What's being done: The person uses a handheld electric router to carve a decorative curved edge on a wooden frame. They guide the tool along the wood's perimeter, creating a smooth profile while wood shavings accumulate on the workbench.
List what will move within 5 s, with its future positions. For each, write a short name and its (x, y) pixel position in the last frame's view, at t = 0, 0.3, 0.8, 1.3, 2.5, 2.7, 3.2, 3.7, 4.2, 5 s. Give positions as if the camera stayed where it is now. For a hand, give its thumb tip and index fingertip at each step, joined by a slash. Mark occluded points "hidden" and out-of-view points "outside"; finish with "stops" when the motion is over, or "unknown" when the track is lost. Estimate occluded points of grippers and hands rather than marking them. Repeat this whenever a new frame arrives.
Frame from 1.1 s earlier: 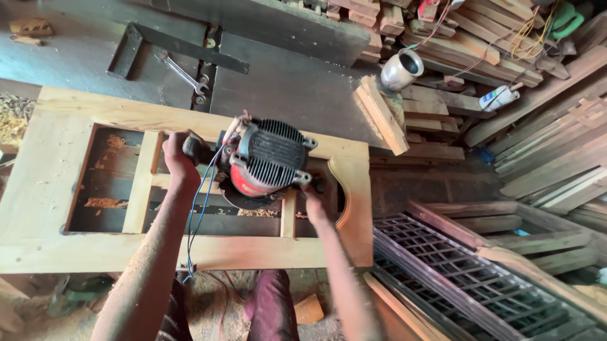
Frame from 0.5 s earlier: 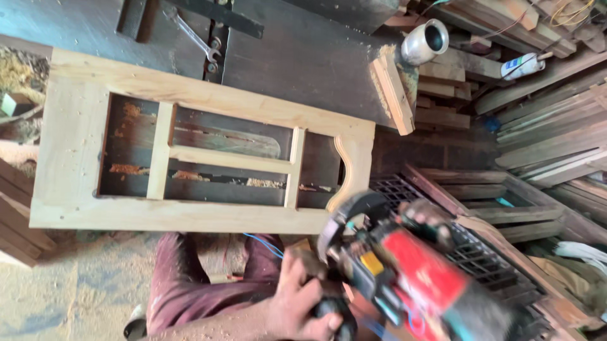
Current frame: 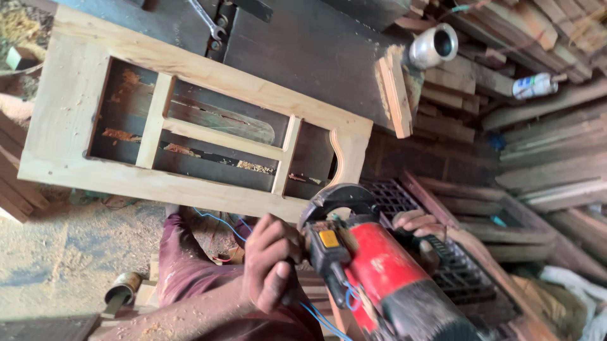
red and black electric router: (381, 270) (352, 221) (299, 139) (293, 100) (287, 66) (274, 72) (281, 89) (280, 89) (297, 94) (320, 110)
left hand: (287, 272)/(297, 256) (258, 219)/(279, 182) (207, 137)/(228, 108) (208, 119)/(191, 75) (190, 77)/(197, 69) (177, 82)/(183, 76) (185, 91)/(192, 91) (185, 90)/(194, 91) (188, 90)/(203, 90) (219, 88)/(234, 88)
right hand: (445, 228)/(445, 222) (409, 190)/(410, 183) (355, 125)/(357, 118) (334, 77)/(336, 69) (326, 59)/(330, 45) (322, 68)/(328, 53) (322, 82)/(329, 64) (323, 83)/(327, 62) (358, 84)/(351, 69) (370, 118)/(370, 100)

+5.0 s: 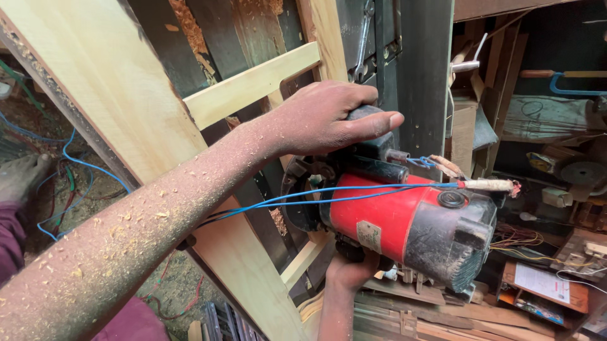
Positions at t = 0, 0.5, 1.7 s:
red and black electric router: (384, 216) (386, 238) (369, 239)
left hand: (394, 124)/(355, 122) (399, 156)/(366, 150) (385, 177)/(385, 176)
right hand: (376, 242)/(377, 223) (374, 262)/(379, 243) (376, 275)/(376, 247)

